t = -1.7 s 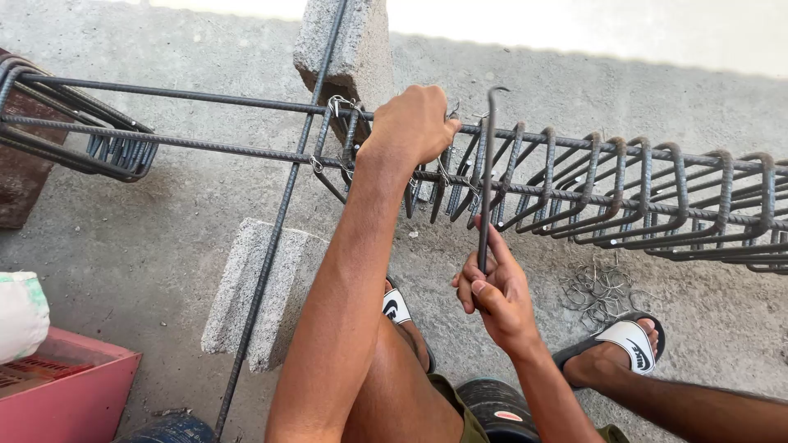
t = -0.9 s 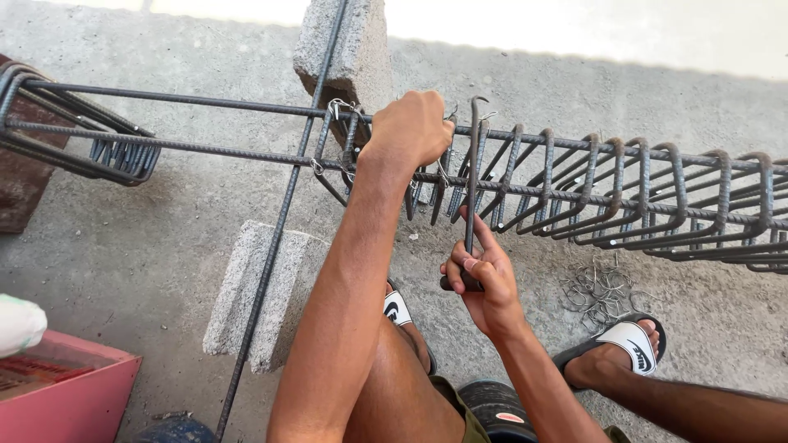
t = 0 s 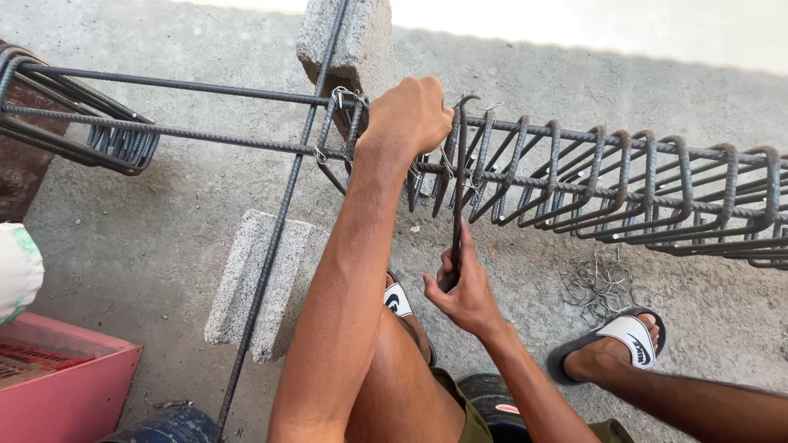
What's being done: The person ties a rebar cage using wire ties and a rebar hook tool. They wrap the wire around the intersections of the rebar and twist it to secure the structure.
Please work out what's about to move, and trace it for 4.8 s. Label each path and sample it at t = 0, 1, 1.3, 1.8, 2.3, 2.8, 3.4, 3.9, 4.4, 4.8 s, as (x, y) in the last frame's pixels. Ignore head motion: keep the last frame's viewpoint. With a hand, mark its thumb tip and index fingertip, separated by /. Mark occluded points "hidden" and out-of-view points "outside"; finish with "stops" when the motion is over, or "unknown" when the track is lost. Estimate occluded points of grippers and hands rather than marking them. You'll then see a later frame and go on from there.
steel rebar hook tool: (459, 188) (477, 192) (489, 192) (506, 190) (508, 193) (509, 196) (515, 187) (487, 207) stops
left hand: (443, 112)/(427, 127) (442, 118)/(433, 121) (443, 119)/(433, 122) (430, 105)/(417, 107) (403, 92)/(390, 106) (405, 94)/(392, 107) (408, 105)/(394, 118) (419, 104)/(406, 117) (478, 134)/(461, 144) (446, 110)/(433, 124)
right hand: (430, 280)/(462, 217) (439, 291)/(478, 230) (454, 282)/(488, 225) (470, 273)/(500, 220) (474, 281)/(494, 223) (482, 295)/(500, 232) (487, 276)/(502, 218) (454, 296)/(479, 235) stops

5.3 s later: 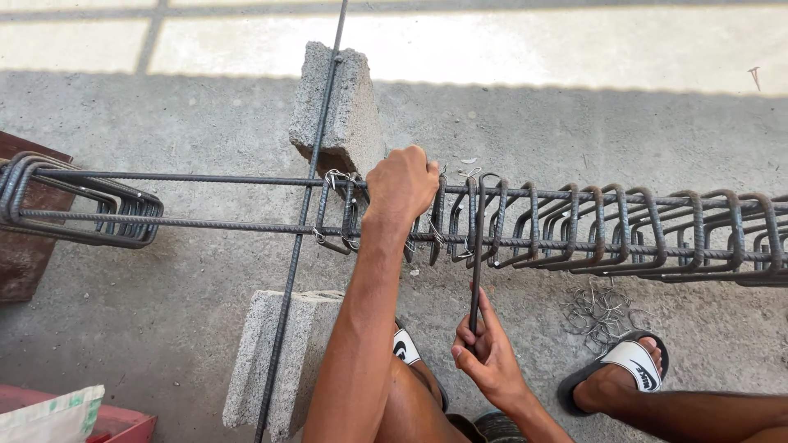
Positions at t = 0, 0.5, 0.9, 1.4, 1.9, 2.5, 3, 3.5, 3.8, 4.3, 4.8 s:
steel rebar hook tool: (478, 257) (480, 260) (477, 266) (489, 271) (521, 263) (739, 219) (744, 172) (694, 202) (705, 204) (721, 210) (734, 211)
left hand: (431, 166)/(418, 178) (430, 167)/(418, 177) (430, 167)/(417, 179) (426, 166)/(413, 176) (431, 167)/(417, 179) (542, 336)/(530, 341) (541, 331)/(543, 322) (543, 327)/(547, 328) (540, 328)/(546, 326) (528, 327)/(539, 320) (581, 336)/(587, 319)
right hand: (455, 351)/(473, 286) (453, 352)/(476, 286) (452, 355)/(474, 289) (460, 357)/(482, 288) (483, 337)/(507, 277) (701, 330)/(716, 227) (715, 281)/(751, 210) (687, 294)/(715, 232) (686, 286)/(716, 233) (685, 287)/(718, 233) (677, 287)/(716, 229)

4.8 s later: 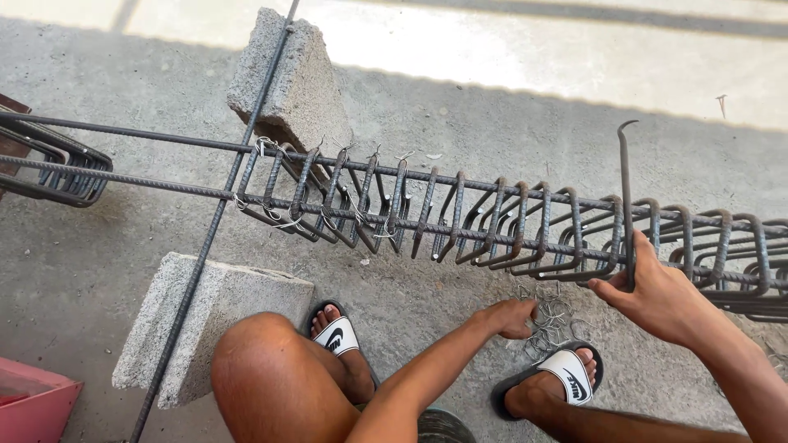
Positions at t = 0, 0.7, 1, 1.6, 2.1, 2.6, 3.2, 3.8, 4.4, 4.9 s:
steel rebar hook tool: (627, 204) (629, 220) (627, 221) (623, 210) stops
thin wire tie: hidden hidden (530, 320) (548, 305) (538, 317) (548, 329) (551, 315) (530, 219) (507, 247) (504, 269)
left hand: (523, 333)/(533, 318) (523, 328)/(541, 321) (521, 326)/(527, 320) (545, 318)/(553, 317) (529, 323)/(538, 312) (538, 336)/(543, 327) (552, 342)/(551, 332) (537, 239)/(534, 238) (491, 231)/(483, 257) (495, 250)/(470, 285)
right hand: (595, 285)/(642, 232) (608, 274)/(653, 226) (617, 276)/(660, 227) (626, 275)/(672, 225) (635, 278)/(664, 253) (625, 284)/(637, 241) (594, 303)/(590, 280) (535, 254)/(533, 246) (519, 243)/(505, 273) (519, 254)/(528, 301)

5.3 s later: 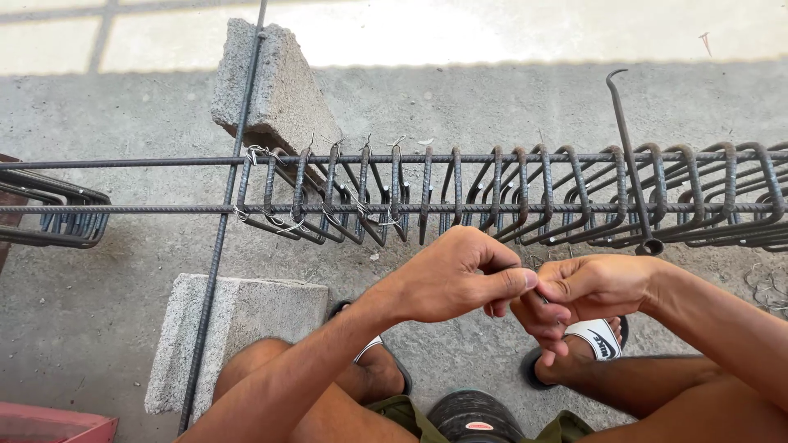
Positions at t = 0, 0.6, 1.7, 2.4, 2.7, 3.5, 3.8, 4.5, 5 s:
thin wire tie: (539, 294) (529, 248) (513, 302) (521, 222) (514, 227) (513, 245) (519, 257) (506, 262) (502, 259)
left hand: (527, 283)/(511, 311) (512, 230)/(496, 261) (500, 305)/(466, 308) (525, 218)/(519, 231) (519, 214)/(506, 233) (505, 233)/(485, 278) (511, 244)/(470, 273) (498, 258)/(492, 293) (503, 248)/(476, 288)
right hand: (544, 284)/(572, 316) (539, 242)/(543, 281) (523, 308)/(561, 346) (527, 255)/(516, 255) (515, 257)/(524, 265) (523, 267)/(523, 283) (530, 257)/(551, 320) (508, 264)/(513, 298) (510, 266)/(541, 288)

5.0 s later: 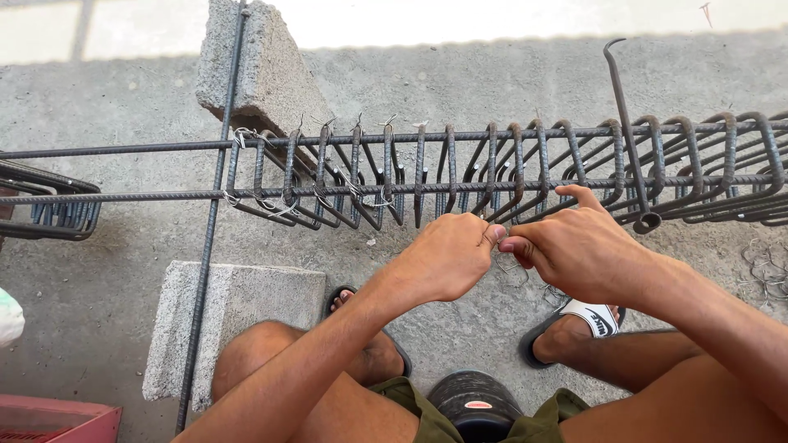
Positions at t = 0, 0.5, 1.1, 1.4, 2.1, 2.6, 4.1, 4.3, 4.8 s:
thin wire tie: (499, 239) (499, 240) (515, 234) (522, 249) (521, 221) (525, 221) (534, 194) (531, 191) (533, 186)
left hand: (499, 227)/(472, 268) (492, 222)/(466, 269) (506, 216)/(477, 266) (510, 233)/(478, 269) (518, 220)/(503, 238) (521, 208)/(515, 242) (537, 169)/(506, 212) (535, 175)/(514, 213) (534, 167)/(520, 214)
right hand: (507, 245)/(538, 267) (505, 245)/(532, 262) (535, 238)/(564, 241) (541, 252)/(567, 246) (528, 220)/(558, 244) (535, 227)/(531, 213) (539, 197)/(548, 228) (535, 195)/(555, 226) (538, 185)/(554, 223)

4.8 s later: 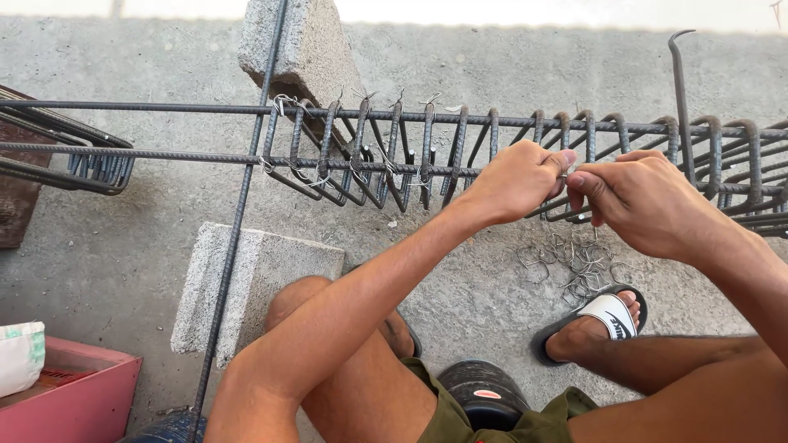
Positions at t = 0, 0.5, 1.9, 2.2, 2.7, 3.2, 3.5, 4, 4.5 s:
thin wire tie: (566, 175) (570, 162) (546, 128) (535, 126) (543, 133) (546, 127) (546, 117) (527, 105) (496, 104)
left hand: (570, 156)/(551, 202) (563, 142)/(550, 188) (533, 116)/(530, 148) (499, 112)/(500, 141) (535, 108)/(496, 152) (544, 108)/(513, 161) (541, 94)/(520, 146) (511, 69)/(471, 127) (467, 70)/(445, 106)
right hand: (573, 174)/(584, 214) (578, 163)/(599, 197) (562, 135)/(586, 145) (589, 140)/(582, 130) (559, 154)/(565, 150) (561, 126)/(567, 155) (560, 112)/(569, 147) (558, 131)/(549, 145) (539, 132)/(539, 126)

